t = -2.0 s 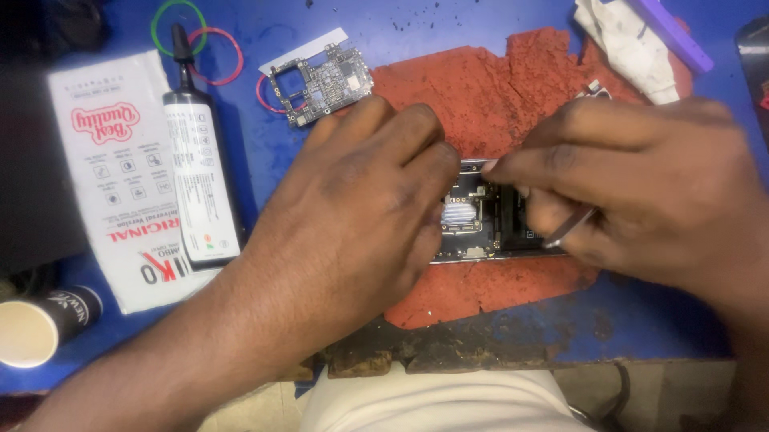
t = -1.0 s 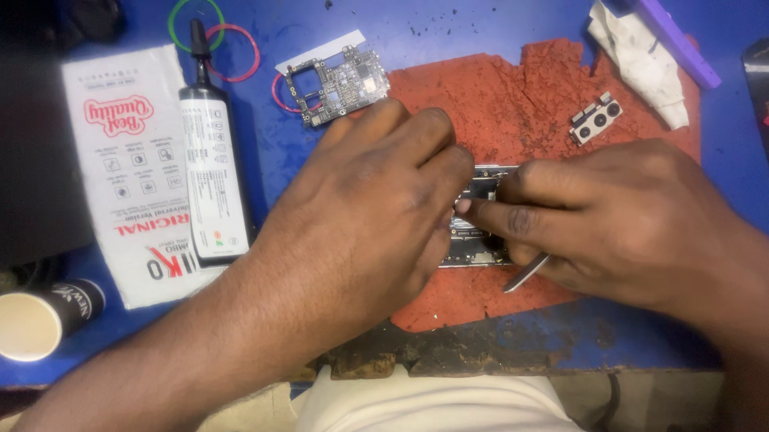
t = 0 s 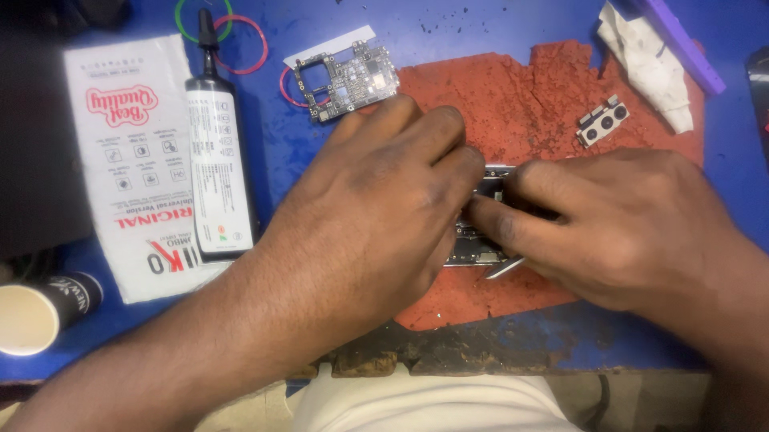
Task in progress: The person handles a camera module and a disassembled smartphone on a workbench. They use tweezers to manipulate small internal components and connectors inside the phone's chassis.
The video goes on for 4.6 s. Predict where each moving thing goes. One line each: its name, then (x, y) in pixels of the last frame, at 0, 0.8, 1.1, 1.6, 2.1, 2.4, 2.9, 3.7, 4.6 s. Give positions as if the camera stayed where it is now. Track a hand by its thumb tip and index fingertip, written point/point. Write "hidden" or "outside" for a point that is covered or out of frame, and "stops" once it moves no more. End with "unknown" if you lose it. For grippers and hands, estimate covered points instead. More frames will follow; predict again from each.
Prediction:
metal tweezers: (521, 260) (550, 264) (528, 264) (632, 232) (635, 220) (682, 164) (662, 106) (632, 284) (627, 287)
left hand: (456, 209)/(454, 190) (437, 211)/(454, 170) (439, 207)/(452, 165) (433, 203)/(450, 162) (458, 243)/(486, 175) (458, 247)/(485, 190) (444, 198)/(461, 181) (432, 295)/(468, 270) (449, 294)/(484, 267)
right hand: (514, 240)/(485, 210) (513, 254)/(483, 211) (510, 257)/(483, 209) (576, 184)/(541, 166) (562, 183)/(539, 166) (648, 139)/(625, 137) (636, 141)/(640, 142) (563, 287)/(583, 276) (546, 278)/(568, 267)

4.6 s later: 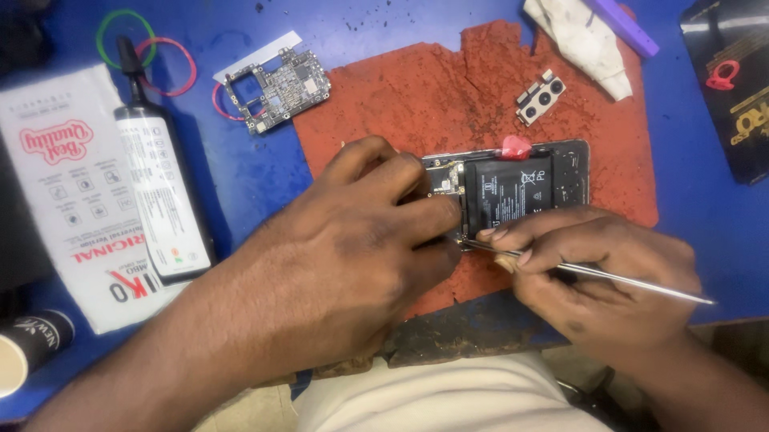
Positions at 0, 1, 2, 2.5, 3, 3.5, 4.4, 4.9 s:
left hand: (401, 298)/(435, 267) (410, 298)/(435, 268) (411, 298)/(445, 260) (414, 288)/(436, 264) (410, 295)/(436, 264) (413, 293)/(439, 260) (416, 291)/(431, 264) (409, 292)/(432, 268)

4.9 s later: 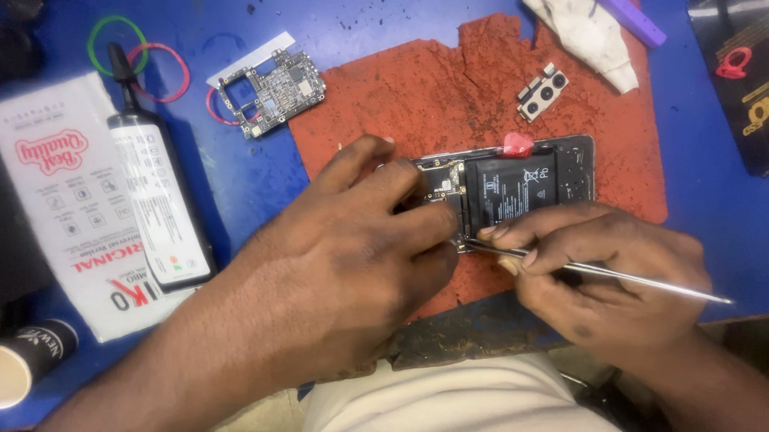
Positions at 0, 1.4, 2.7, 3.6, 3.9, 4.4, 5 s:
left hand: (407, 295)/(431, 270) (417, 299)/(429, 269) (417, 299)/(437, 262) (428, 296)/(437, 274) stops

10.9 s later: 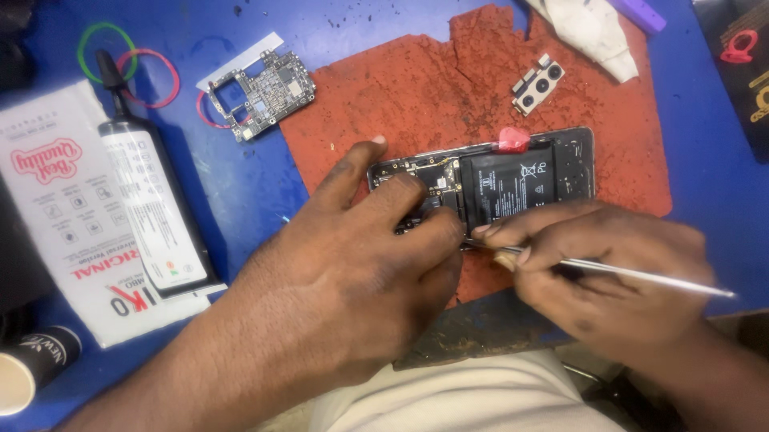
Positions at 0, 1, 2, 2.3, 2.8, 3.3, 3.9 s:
metal tweezers: (598, 266) (599, 274) (602, 270) (602, 264) (633, 249) (706, 99) (633, 175)
left hand: (420, 300)/(429, 270) (411, 296)/(417, 265) (409, 232)/(412, 210) (408, 225)/(411, 205) (395, 222)/(399, 211) (407, 270)/(427, 244) (427, 275)/(449, 241)
right hand: (510, 265)/(528, 254) (511, 269)/(528, 257) (513, 264)/(531, 253) (521, 260)/(538, 253) (564, 254)/(588, 235) (630, 146)/(608, 135) (584, 148)/(576, 143)

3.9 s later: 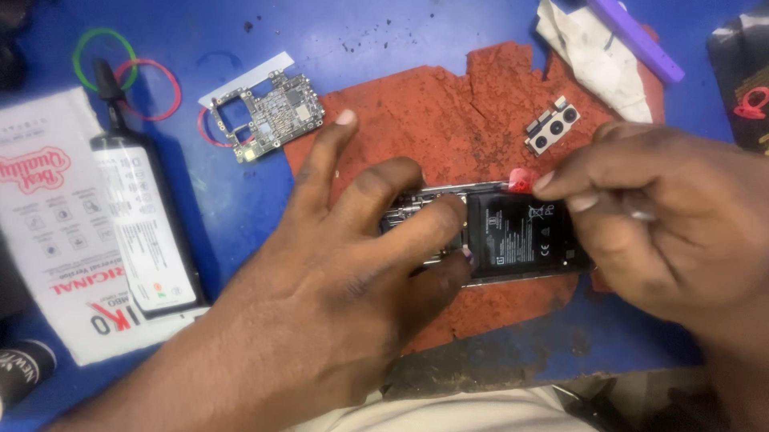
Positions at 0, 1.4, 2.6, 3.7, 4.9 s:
metal tweezers: (637, 212) (549, 294) (574, 324) (653, 245) (602, 240)
left hand: (439, 305)/(460, 270) (404, 257)/(403, 252) (399, 251)/(413, 231) (418, 323)/(422, 300) (419, 292)/(409, 286)
right hand: (590, 184)/(582, 179) (500, 275)/(485, 232) (515, 285)/(498, 267) (580, 252)/(577, 223) (538, 270)/(543, 265)

